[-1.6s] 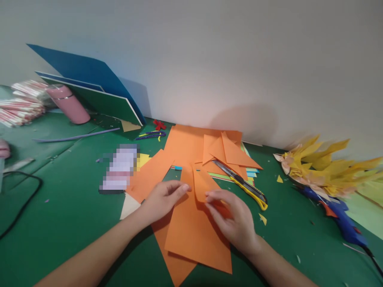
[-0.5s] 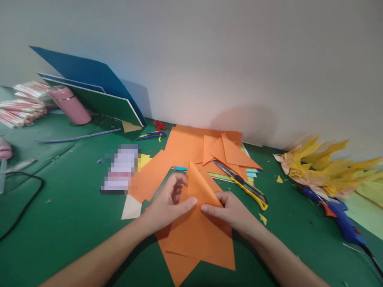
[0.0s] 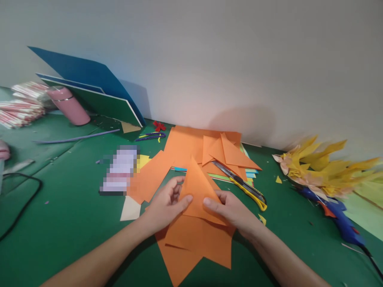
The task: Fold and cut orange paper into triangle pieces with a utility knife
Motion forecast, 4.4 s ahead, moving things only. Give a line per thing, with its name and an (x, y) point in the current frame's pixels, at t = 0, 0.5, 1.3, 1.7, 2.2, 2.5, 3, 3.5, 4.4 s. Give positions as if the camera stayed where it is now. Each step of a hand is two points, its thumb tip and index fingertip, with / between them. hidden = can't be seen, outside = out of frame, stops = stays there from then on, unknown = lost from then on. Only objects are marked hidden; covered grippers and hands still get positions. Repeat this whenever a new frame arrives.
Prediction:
folded orange paper sheet: (199, 215) (201, 218) (201, 219) (201, 219) (205, 217) (204, 219) (206, 221) (206, 224) (206, 230)
left hand: (195, 196)/(191, 181) (193, 200)/(189, 187) (196, 203)/(193, 186) (198, 206)/(195, 186) (197, 208)/(194, 187) (196, 208)/(187, 189) (192, 206)/(187, 203) (190, 211)/(200, 196) (190, 218)/(204, 209)
right hand: (202, 201)/(196, 202) (200, 206)/(197, 203) (198, 207)/(197, 201) (198, 208)/(197, 202) (200, 184)/(199, 188) (201, 186)/(201, 189) (201, 186)/(203, 189) (203, 183)/(205, 189) (205, 180)/(204, 187)

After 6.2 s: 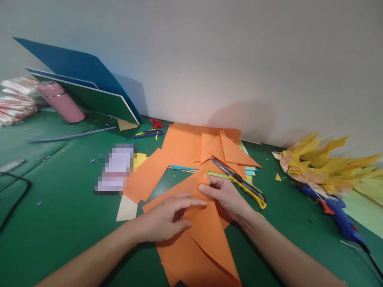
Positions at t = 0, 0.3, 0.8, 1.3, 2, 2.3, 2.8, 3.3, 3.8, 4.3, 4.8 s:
folded orange paper sheet: (203, 233) (203, 233) (202, 233) (202, 233) (199, 236) (198, 238) (196, 240) (195, 245) (197, 241) (197, 240) (200, 220)
left hand: (187, 223)/(205, 205) (186, 224)/(206, 206) (186, 223)/(206, 205) (186, 225)/(207, 201) (191, 211)/(205, 205) (188, 214)/(204, 199) (188, 216)/(207, 199) (187, 217)/(210, 204) (189, 216)/(207, 198) (189, 215)/(208, 195) (187, 202)/(196, 176)
right hand: (199, 187)/(201, 192) (199, 188)/(202, 192) (199, 188)/(202, 193) (199, 189)/(205, 194) (198, 185)/(204, 193) (201, 182)/(203, 190) (201, 182)/(204, 186) (204, 180)/(209, 184) (201, 182)/(202, 190) (200, 185)/(203, 189) (196, 187)/(203, 194)

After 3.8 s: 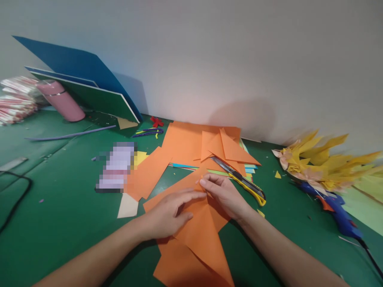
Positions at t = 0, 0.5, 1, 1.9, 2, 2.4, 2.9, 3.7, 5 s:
folded orange paper sheet: (196, 237) (197, 236) (200, 216) (184, 179) (186, 179) (192, 176) (182, 213) (182, 212) (181, 198)
left hand: (189, 213)/(207, 195) (189, 212)/(208, 192) (187, 199)/(196, 174) (166, 166)/(153, 145) (166, 166)/(151, 146) (179, 176)/(167, 157) (174, 171)/(174, 160) (176, 185)/(185, 181) (177, 190)/(178, 184)
right hand: (200, 180)/(202, 187) (199, 182)/(202, 186) (195, 185)/(203, 191) (217, 177)/(206, 169) (222, 181)/(204, 166) (200, 185)/(195, 168) (202, 206)/(186, 205) (205, 218)/(188, 216) (189, 190)/(196, 199)

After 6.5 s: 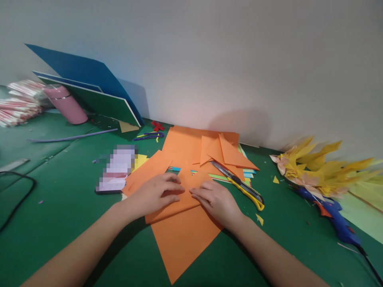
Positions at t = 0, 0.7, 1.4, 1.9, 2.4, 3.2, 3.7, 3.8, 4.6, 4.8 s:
folded orange paper sheet: (184, 198) (183, 199) (183, 189) (184, 188) (184, 188) (183, 200) (183, 201) (183, 201) (184, 199) (185, 199)
right hand: (192, 193)/(189, 193) (194, 192)/(190, 192) (182, 221)/(174, 216) (182, 220)/(175, 215) (169, 235)/(159, 225) (184, 223)/(179, 218) (197, 222)/(186, 212) (198, 222)/(187, 212) (172, 236)/(166, 218) (194, 223)/(187, 210)

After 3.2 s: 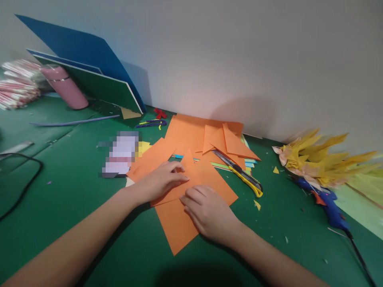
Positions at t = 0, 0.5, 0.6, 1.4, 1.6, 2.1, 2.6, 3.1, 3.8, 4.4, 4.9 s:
yellow and black utility knife: (242, 175) (242, 175) (242, 175) (242, 175) (242, 175) (233, 167) (227, 168) (223, 180) (224, 183) (229, 186) (229, 192)
left hand: (183, 180)/(188, 182) (181, 179)/(188, 181) (181, 180)/(188, 181) (182, 179)/(190, 182) (182, 180)/(189, 183) (182, 183)/(187, 180) (184, 195)/(187, 178) (183, 195)/(186, 185) (176, 181)/(187, 183) (178, 181)/(188, 183) (169, 183)/(188, 184)
right hand: (185, 205)/(180, 201) (197, 205)/(187, 196) (197, 205)/(187, 196) (174, 216)/(168, 201) (194, 206)/(187, 194) (234, 175)/(228, 162) (239, 179)/(226, 166) (227, 184)/(212, 178) (220, 185)/(205, 186) (226, 187)/(209, 187) (225, 196)/(209, 192)

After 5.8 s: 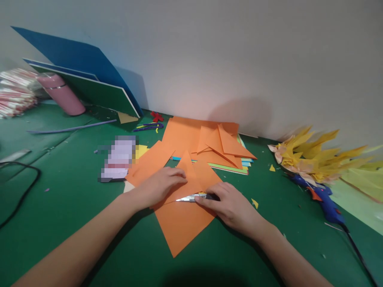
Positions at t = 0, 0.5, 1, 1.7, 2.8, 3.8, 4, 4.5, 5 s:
folded orange paper sheet: (188, 184) (188, 184) (189, 184) (188, 183) (195, 172) (218, 162) (221, 159) (239, 136) (223, 144)
yellow and black utility knife: (209, 197) (200, 203) (195, 206) (194, 212) (232, 176) (232, 176) (232, 176) (232, 176) (227, 174)
orange paper offcut strip: hidden hidden hidden (173, 208) (187, 182) (169, 159) (162, 155) (151, 162) (151, 162)
left hand: (175, 183)/(187, 184) (176, 183)/(187, 185) (180, 181)/(187, 186) (181, 184)/(188, 185) (183, 188)/(189, 175) (160, 160)/(162, 154) (153, 158)/(158, 153) (186, 191)/(184, 170) (186, 197)/(190, 180)
right hand: (208, 201)/(194, 199) (199, 207)/(185, 203) (191, 211)/(179, 204) (200, 216)/(185, 214) (214, 185)/(207, 174) (232, 169)/(228, 166) (233, 168)/(230, 158) (231, 173)/(240, 152) (224, 174)/(228, 152)

